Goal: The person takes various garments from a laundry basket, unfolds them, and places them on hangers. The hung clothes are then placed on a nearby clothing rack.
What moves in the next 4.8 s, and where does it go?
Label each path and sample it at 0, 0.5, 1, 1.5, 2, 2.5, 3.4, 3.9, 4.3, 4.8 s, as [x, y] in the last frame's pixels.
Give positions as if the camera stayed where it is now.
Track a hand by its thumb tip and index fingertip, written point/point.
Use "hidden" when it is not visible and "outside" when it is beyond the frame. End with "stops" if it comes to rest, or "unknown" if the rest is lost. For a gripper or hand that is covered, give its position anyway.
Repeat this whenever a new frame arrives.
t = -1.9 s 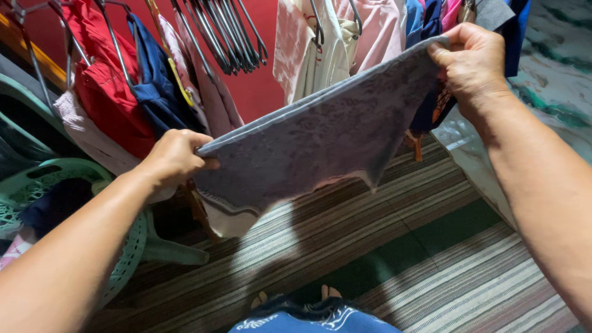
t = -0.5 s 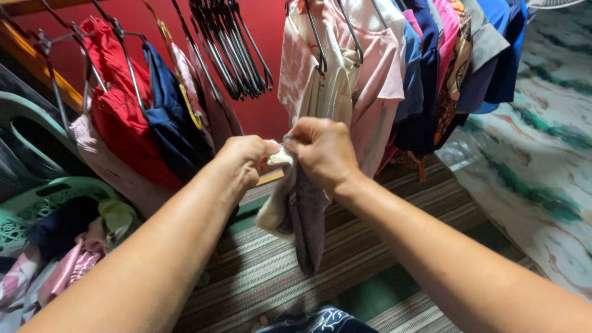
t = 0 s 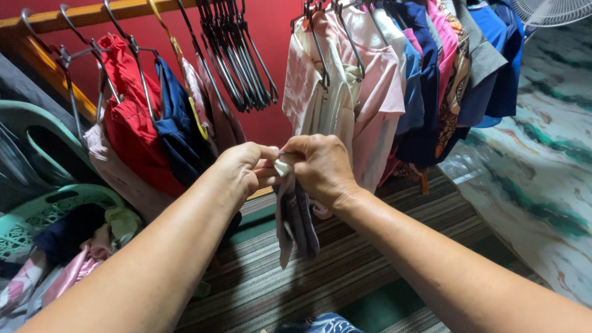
grey patterned cloth with cream border: [296, 213] [293, 219] [298, 179] [306, 160] [368, 156] [308, 187] [253, 201] [248, 175] [252, 173] [278, 178]
black plastic hanger: [259, 60] [259, 60] [259, 60] [259, 60] [259, 60] [259, 60] [259, 60] [267, 38] [279, 28] [344, 50]
left hand: [276, 153]/[279, 153] [277, 150]/[276, 149] [256, 174]/[253, 158] [216, 75]/[211, 78] [334, 137]/[342, 103] [304, 137]/[293, 145] [246, 128]/[255, 154] [244, 123]/[256, 145] [250, 122]/[260, 144] [235, 96]/[257, 102]
right hand: [285, 154]/[281, 149] [288, 151]/[284, 149] [335, 101]/[313, 84] [380, 88]/[379, 82] [353, 71]/[351, 63] [380, 102]/[380, 99] [290, 80]/[297, 83] [284, 87]/[285, 81] [300, 83]/[300, 80] [337, 134]/[342, 126]

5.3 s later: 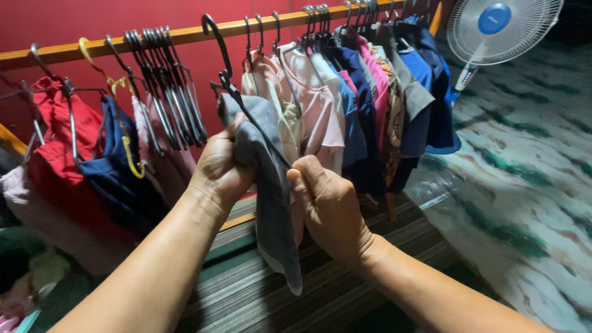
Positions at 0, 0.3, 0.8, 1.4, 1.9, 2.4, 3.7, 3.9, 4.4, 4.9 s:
grey patterned cloth with cream border: [270, 185] [277, 133] [300, 200] [284, 173] [278, 205] [292, 152] [294, 219] [305, 215] [309, 174] [295, 190]
black plastic hanger: [248, 120] [204, 126] [293, 93] [265, 75] [261, 82] [248, 70] [262, 119] [277, 113] [296, 90] [258, 90]
left hand: [241, 112]/[245, 116] [261, 52]/[284, 58] [281, 145]/[268, 128] [242, 118]/[234, 115] [197, 103]/[198, 108] [301, 125]/[299, 120] [232, 144]/[248, 139] [241, 157]/[250, 154] [242, 127]/[239, 122] [326, 151]/[330, 145]
right hand: [291, 170]/[295, 172] [282, 194]/[288, 191] [343, 141]/[368, 141] [327, 151]/[331, 130] [356, 138]/[361, 125] [340, 81]/[345, 118] [347, 120]/[357, 149] [362, 117]/[367, 143] [373, 99]/[373, 125] [334, 109]/[338, 134]

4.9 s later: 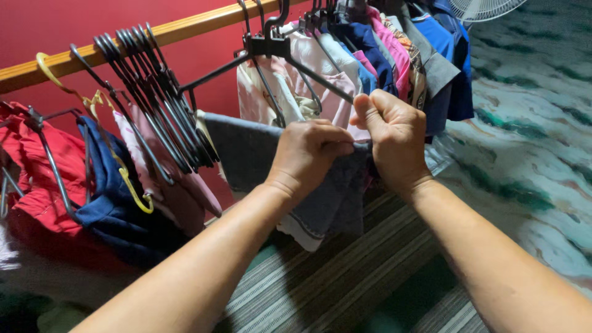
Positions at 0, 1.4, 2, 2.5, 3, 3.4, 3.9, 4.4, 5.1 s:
grey patterned cloth with cream border: [310, 185] [263, 154] [242, 151] stops
black plastic hanger: [273, 83] [250, 94] [207, 123] stops
left hand: [351, 144]/[354, 137] [238, 246]/[238, 242] outside outside outside outside outside outside outside
right hand: [360, 96]/[363, 124] [276, 118]/[288, 112] [243, 280]/[252, 274] outside outside outside outside outside [206, 332]/[211, 328]

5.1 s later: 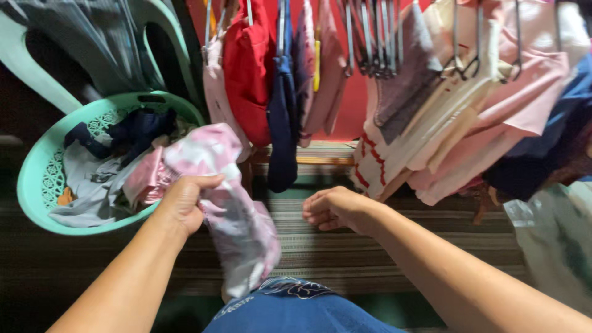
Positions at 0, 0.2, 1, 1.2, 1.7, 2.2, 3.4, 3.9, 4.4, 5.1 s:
pink-lilac cloth with leaf print: [227, 199] [262, 177] [377, 199] [387, 191] [385, 200] [378, 225] [361, 208] [385, 148] [367, 185] [386, 206]
left hand: [221, 176]/[225, 173] [263, 179]/[266, 172] [354, 192]/[376, 162] [355, 193]/[382, 170] [383, 171]/[387, 162] [377, 165]/[380, 163] [348, 154]/[348, 151] [231, 54]/[234, 43] [218, 96]/[216, 94] [382, 128]/[399, 90]
right hand: [307, 208]/[305, 209] [327, 197]/[321, 189] [402, 119]/[389, 149] [392, 144]/[380, 147] [388, 154]/[380, 152] [383, 179]/[370, 144] [385, 174]/[384, 158] [589, 146]/[585, 143] [506, 202]/[501, 199] [416, 136]/[412, 129]

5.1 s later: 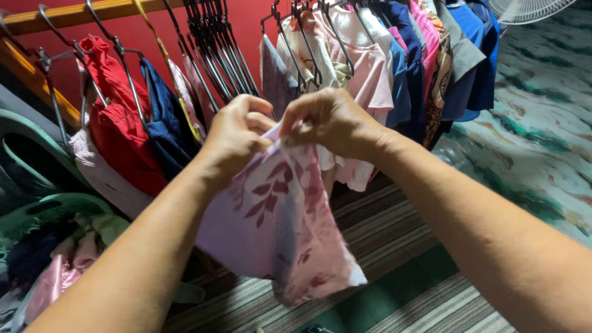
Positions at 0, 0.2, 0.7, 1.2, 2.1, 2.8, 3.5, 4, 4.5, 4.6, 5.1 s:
pink-lilac cloth with leaf print: [278, 217] [281, 202] [324, 169] [289, 159] [296, 176] [279, 226] [277, 216] [242, 232] [228, 191] [227, 186] [244, 186]
black plastic hanger: hidden hidden hidden hidden hidden [241, 52] [241, 52] [241, 52] [245, 52] [246, 50] [276, 62]
left hand: [268, 146]/[269, 109] [284, 138]/[282, 105] [223, 161]/[231, 147] [213, 116]/[233, 106] [252, 158]/[246, 153] [303, 171]/[289, 162] [271, 180]/[268, 174] [241, 184]/[247, 178] [235, 169]/[240, 164] [235, 166]/[240, 163] [241, 153]/[244, 152]
right hand: [293, 143]/[286, 139] [295, 134]/[292, 128] [369, 112]/[361, 104] [368, 115]/[359, 108] [352, 123]/[350, 120] [301, 143]/[295, 140] [300, 131]/[302, 133] [284, 121]/[284, 118] [265, 81]/[268, 80] [269, 80]/[271, 78] [298, 123]/[300, 123]

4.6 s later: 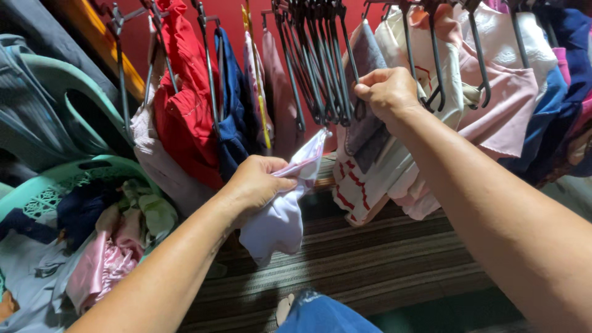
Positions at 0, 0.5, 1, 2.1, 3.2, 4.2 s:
pink-lilac cloth with leaf print: [280, 203] [298, 208] [369, 201] [456, 236] [431, 182] [454, 210]
black plastic hanger: [350, 57] [390, 90] [509, 234] outside outside outside
left hand: [295, 184]/[301, 180] [305, 171]/[308, 169] [367, 165]/[371, 162] [394, 173]/[409, 143] [370, 137]/[371, 131] [469, 149]/[469, 136]
right hand: [356, 89]/[358, 87] [376, 151]/[378, 151] [447, 234]/[442, 237] [522, 233]/[562, 234] [550, 186]/[563, 169] outside/[569, 194]

